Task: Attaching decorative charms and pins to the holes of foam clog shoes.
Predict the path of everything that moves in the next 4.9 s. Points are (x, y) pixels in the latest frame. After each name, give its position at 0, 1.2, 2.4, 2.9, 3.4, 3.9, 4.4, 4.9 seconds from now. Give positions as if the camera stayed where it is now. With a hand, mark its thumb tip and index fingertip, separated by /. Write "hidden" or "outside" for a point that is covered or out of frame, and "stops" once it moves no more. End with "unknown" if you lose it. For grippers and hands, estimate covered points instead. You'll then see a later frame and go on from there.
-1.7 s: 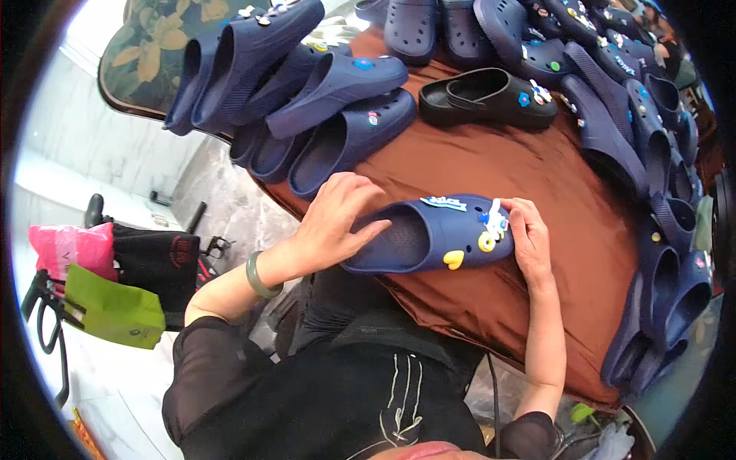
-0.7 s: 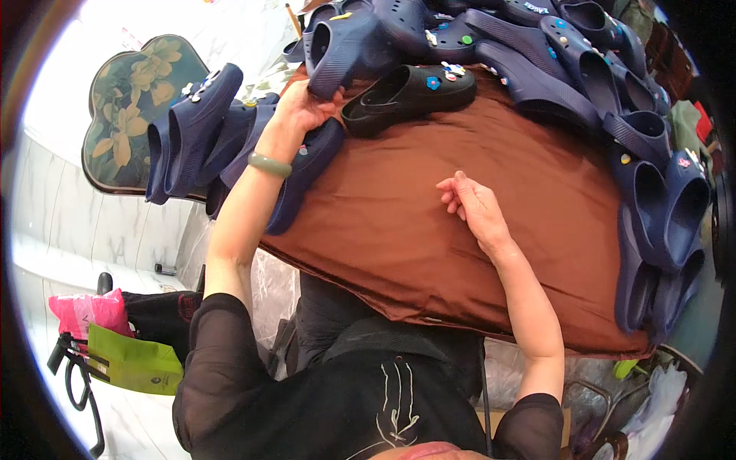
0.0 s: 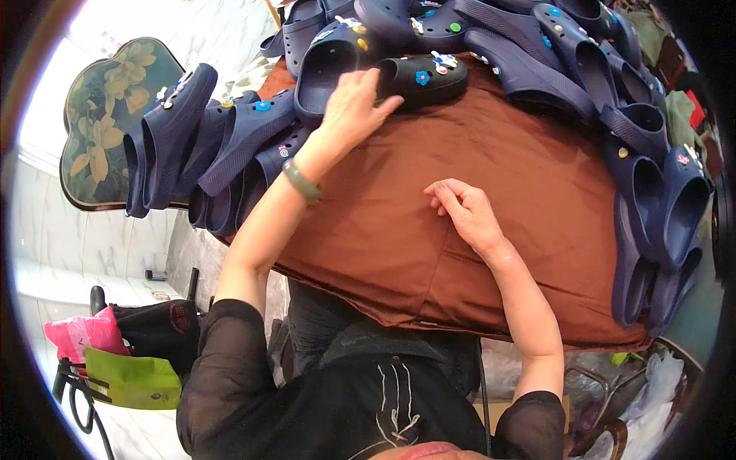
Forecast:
navy clog with yellow charms: (330, 63) (330, 63) (364, 90) (367, 107) (370, 115) stops
black clog: (412, 83) (385, 226) stops
white and blue bunny charm: (444, 59) (446, 189) (475, 170) (495, 169) hidden hidden hidden hidden
round white and red charm: (440, 68) (434, 222) stops
blue flower charm: (422, 78) (404, 248) stops
left hand: (395, 90)/(381, 71) (390, 227)/(408, 207) (341, 105)/(331, 83) (339, 110)/(330, 107) (348, 77)/(344, 59) (370, 66)/(376, 53) (381, 63)/(384, 57) (385, 58)/(379, 59)
right hand: (437, 186)/(427, 195) (442, 207)/(440, 184) (471, 172)/(476, 163) (488, 170)/(491, 159) (480, 170)/(482, 166) (474, 176)/(474, 172) stops

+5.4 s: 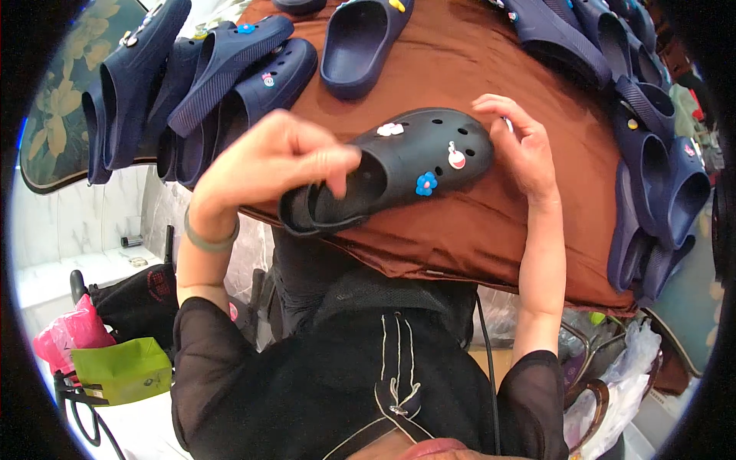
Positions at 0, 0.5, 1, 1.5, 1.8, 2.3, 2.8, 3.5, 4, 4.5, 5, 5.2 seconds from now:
black clog: (391, 167) (369, 157) (381, 162) (371, 174) (380, 165) (371, 167) (373, 177) (384, 167) (392, 162) (390, 165) stops
white and blue bunny charm: hidden (504, 118) (504, 118) (504, 118) (504, 118) (504, 118) (504, 118) (504, 118) (504, 118) (504, 118) (512, 105) (492, 116)
round white and red charm: (457, 158) (447, 146) (501, 124) hidden hidden hidden hidden (484, 122) stops
pink and white charm: (390, 129) (381, 123) (382, 130) (394, 139) (385, 127) (391, 122) (394, 133) (461, 134) (502, 137) stops
blue flower charm: (427, 183) (420, 174) (419, 186) (426, 212) (423, 201) (425, 196) (428, 213) (425, 206) (432, 190) (530, 155) (537, 175) (537, 175)
left hand: (350, 149)/(338, 176) (412, 170)/(424, 157) (391, 153)/(408, 143) (403, 202)/(408, 155) (396, 176)/(401, 160) (400, 162)/(404, 155) (389, 167)/(399, 144) (422, 175)/(437, 161) (416, 181)/(425, 169) (424, 183)/(439, 154) (400, 148)/(424, 144) (401, 152)/(423, 152)
right hand: (488, 136)/(484, 113) (449, 150)/(435, 132) (490, 117)/(491, 105) (399, 150)/(389, 132) (391, 120)/(389, 124) (394, 116)/(393, 122) (397, 119)/(398, 125) (504, 135)/(517, 125) (415, 195)/(440, 181) (528, 159)/(527, 148) (525, 114)/(518, 98) (513, 129)/(508, 112)

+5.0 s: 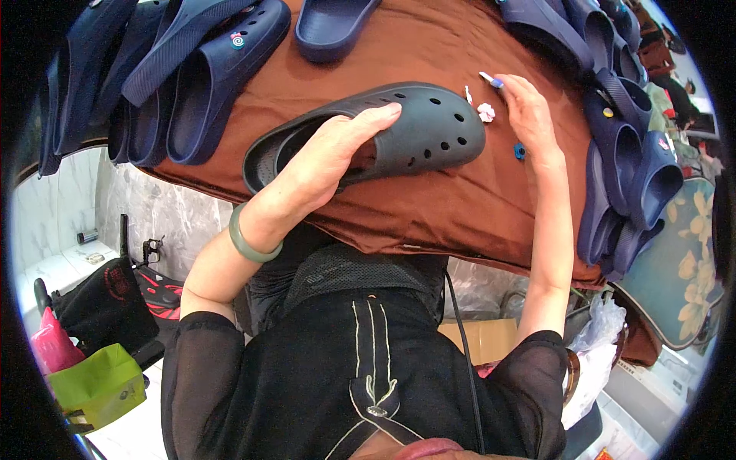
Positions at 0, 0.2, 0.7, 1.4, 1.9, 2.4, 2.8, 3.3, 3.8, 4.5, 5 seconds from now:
black clog: (370, 136) (364, 137) (347, 143) (361, 140) (372, 138) (353, 170) (350, 176) (366, 163) (388, 134) (348, 124) (326, 127)
white and blue bunny charm: (492, 80) (478, 89) (444, 110) (446, 114) (456, 114) hidden hidden hidden (457, 121) (399, 84) (411, 97)
pink and white charm: (485, 112) (485, 112) (485, 112) (485, 112) (489, 111) (414, 165) (400, 169) (394, 131) (388, 100) (329, 94) (336, 90)
blue flower charm: (520, 151) (520, 151) (520, 151) (520, 151) hidden hidden hidden hidden hidden (515, 151) (432, 139)
left hand: (386, 113)/(408, 111) (385, 118)/(404, 120) (399, 132)/(398, 160) (375, 152)/(374, 167) (379, 151)/(386, 151) (410, 231)/(412, 168) (407, 242)/(416, 176) (419, 204)/(424, 152) (361, 93)/(384, 96) (291, 88)/(323, 84) (356, 160)/(360, 139)
right hand: (504, 90)/(498, 75) (496, 103)/(493, 86) (470, 142)/(469, 118) (482, 102)/(480, 86) (486, 115)/(490, 107) (428, 166)/(427, 154) (408, 174)/(396, 125) (413, 166)/(410, 105) (497, 100)/(496, 89) (508, 153)/(514, 142) (429, 151)/(441, 137)

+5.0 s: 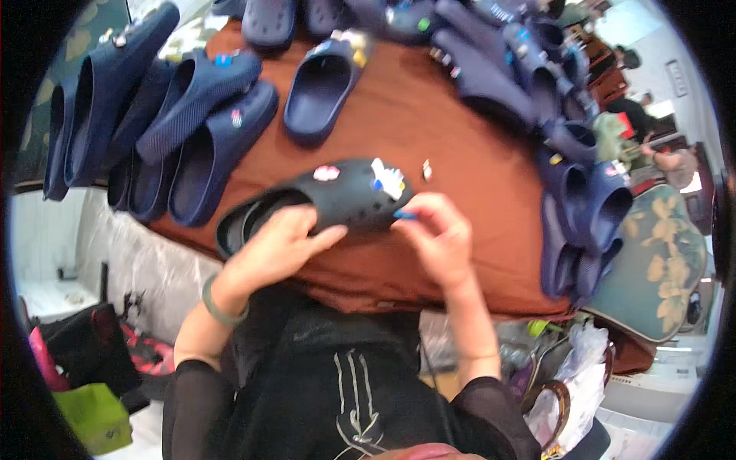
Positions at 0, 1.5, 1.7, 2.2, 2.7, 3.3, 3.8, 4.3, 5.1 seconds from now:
black clog: (316, 205) (328, 201) (330, 197) (327, 201) (328, 198) (329, 205) (333, 195) (324, 202) (330, 202)
white and blue bunny charm: (388, 179) (393, 159) (395, 159) (395, 160) (394, 156) (389, 163) (396, 155) (392, 167) (390, 170)
round white and red charm: (427, 169) (427, 169) (427, 169) (427, 169) (427, 169) (427, 169) (427, 169) (433, 169) (377, 191)
pink and white charm: (325, 172) (337, 168) (336, 168) (335, 171) (337, 161) (330, 172) (337, 160) (333, 165) (327, 170)
blue flower charm: (405, 214) (385, 199) (391, 192) (390, 182) (381, 205) (372, 209) (374, 200) (363, 213) (364, 216)
left hand: (342, 234)/(344, 215) (369, 222)/(370, 202) (370, 221)/(370, 200) (367, 222)/(366, 202) (365, 216)/(365, 210) (364, 222)/(355, 218) (376, 208)/(340, 221) (356, 216)/(329, 217) (353, 218)/(341, 211)
right hand: (403, 224)/(412, 211) (384, 215)/(392, 204) (380, 207)/(395, 191) (383, 194)/(399, 181) (387, 212)/(395, 202) (377, 236)/(377, 216) (384, 233)/(379, 212) (438, 179)/(440, 171) (380, 226)/(387, 196)

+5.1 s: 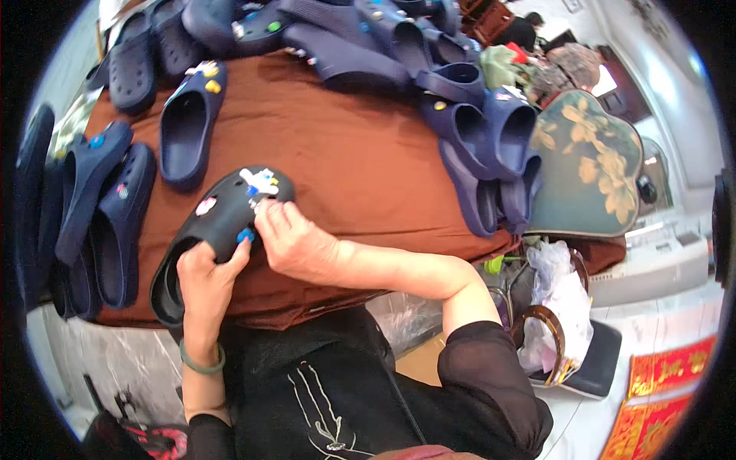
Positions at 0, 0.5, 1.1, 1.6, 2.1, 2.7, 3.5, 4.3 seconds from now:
black clog: (219, 233) (219, 225) (220, 223) (213, 225) (212, 216) (220, 216) (222, 238) (214, 230)
white and blue bunny charm: (260, 182) (258, 177) (248, 175) (246, 177) (251, 171) (261, 173) (279, 188) (259, 175)
round white and red charm: (256, 206) hidden hidden hidden hidden hidden (278, 216) (258, 203)
pink and white charm: (206, 206) (203, 198) (205, 199) (204, 197) (202, 197) (206, 195) (227, 206) (201, 200)
blue flower charm: (245, 236) (236, 226) (233, 225) (233, 221) (232, 218) (236, 216) (271, 245) (240, 229)
left hand: (243, 240)/(232, 238) (234, 229)/(228, 223) (233, 230)/(228, 225) (231, 223)/(227, 217) (232, 223)/(227, 212) (237, 223)/(232, 204) (275, 251)/(258, 254) (240, 234)/(233, 203)
right hand: (274, 237)/(268, 207) (259, 232)/(257, 212) (244, 194)/(245, 140) (242, 210)/(233, 157) (244, 204)/(240, 170) (254, 206)/(253, 152) (278, 216)/(274, 156) (301, 142)/(291, 150)

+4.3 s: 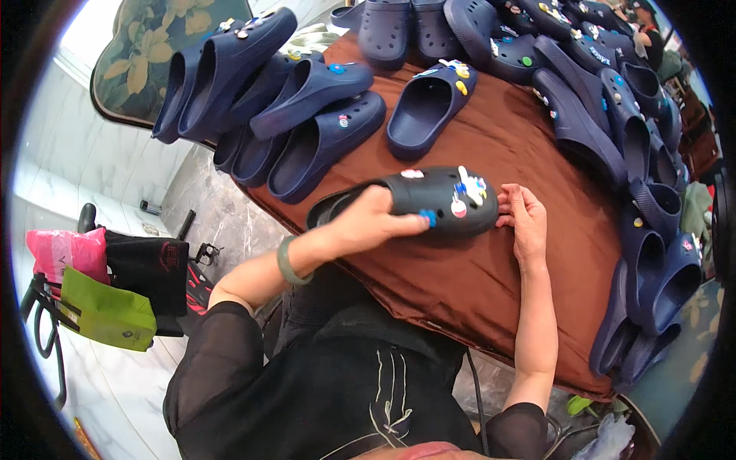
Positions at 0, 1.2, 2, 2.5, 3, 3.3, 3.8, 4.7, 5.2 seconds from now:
black clog: (408, 202) (400, 50) stops
white and blue bunny charm: (470, 186) (409, 8) (409, 8) (409, 8) (409, 8) (409, 8) (409, 8) hidden hidden
blue flower charm: (428, 217) (418, 19) (418, 19) (418, 19) (418, 19) (418, 19) (418, 19) hidden hidden
navy clog with white, pink and blue charms: (676, 279) (676, 279) (670, 277) (627, 228) (438, 215) (418, 206) (409, 214) (408, 212) (423, 210)
white cartoon charm: hidden hidden (696, 244) (655, 155) (491, 164) (484, 186) (473, 197) hidden hidden
left hand: (426, 221)/(435, 194) (433, 106)/(431, 57) unknown
right hand: (514, 182)/(502, 184) (504, 182)/(497, 184) (690, 273)/(701, 274) (658, 253)/(671, 238) (499, 233)/(500, 222) (481, 200)/(476, 159) (468, 210)/(466, 181) (450, 170)/(451, 171) (504, 166)/(513, 170)

